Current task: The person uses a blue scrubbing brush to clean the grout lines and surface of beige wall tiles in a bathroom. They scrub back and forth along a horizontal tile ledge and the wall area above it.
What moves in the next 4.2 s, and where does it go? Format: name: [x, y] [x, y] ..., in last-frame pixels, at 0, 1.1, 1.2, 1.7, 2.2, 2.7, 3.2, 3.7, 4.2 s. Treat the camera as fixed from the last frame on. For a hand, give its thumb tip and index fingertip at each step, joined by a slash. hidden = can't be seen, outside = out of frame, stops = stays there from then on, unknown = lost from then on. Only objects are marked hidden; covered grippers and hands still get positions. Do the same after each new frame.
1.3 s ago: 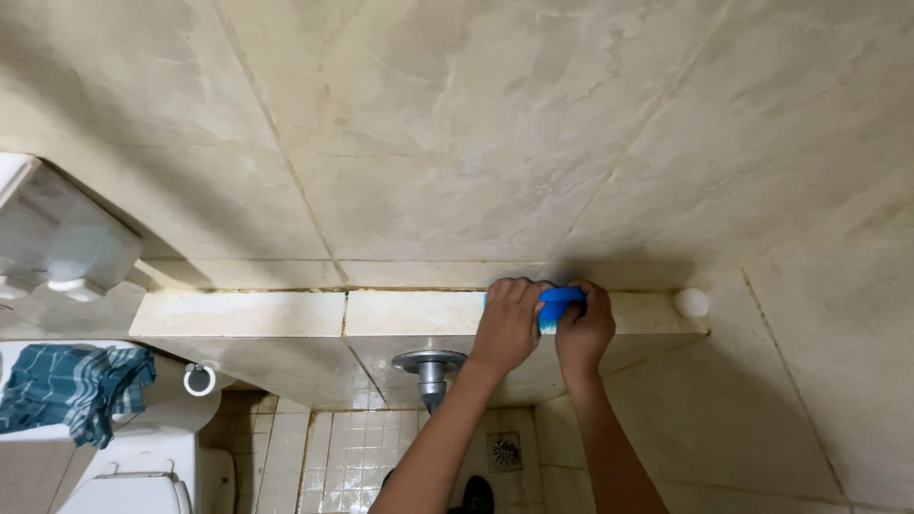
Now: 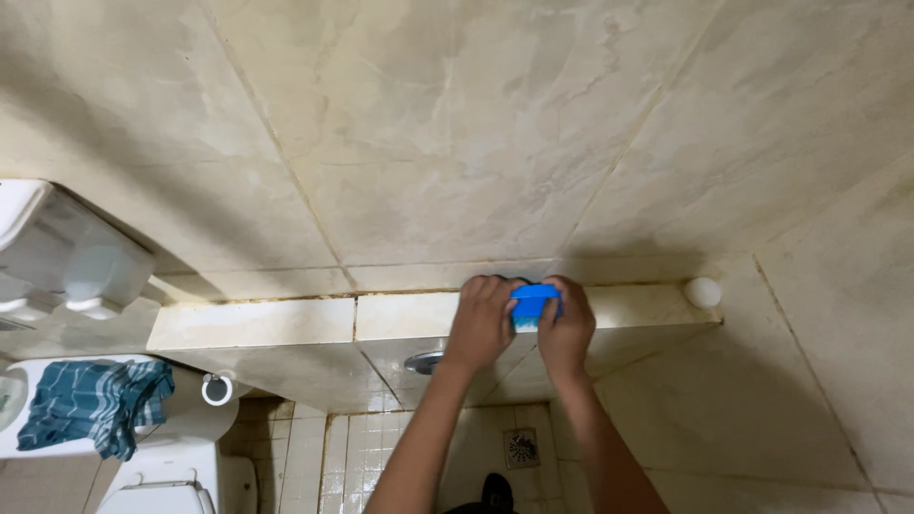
blue scrubbing brush: [530, 303] [518, 304] [522, 302] [520, 305] [515, 308] [542, 309] [561, 309] [556, 330] [551, 447]
left hand: [514, 303]/[521, 284] [502, 303]/[509, 286] [505, 303]/[512, 286] [501, 305]/[508, 287] [498, 311]/[503, 290] [525, 311]/[528, 295] [547, 315]/[549, 293] [552, 349]/[566, 327] [526, 469]/[551, 454]
right hand: [555, 296]/[550, 281] [542, 294]/[537, 281] [544, 294]/[540, 280] [541, 296]/[535, 281] [538, 297]/[530, 282] [563, 300]/[555, 286] [581, 295]/[572, 280] [595, 329]/[592, 320] [572, 483]/[587, 452]

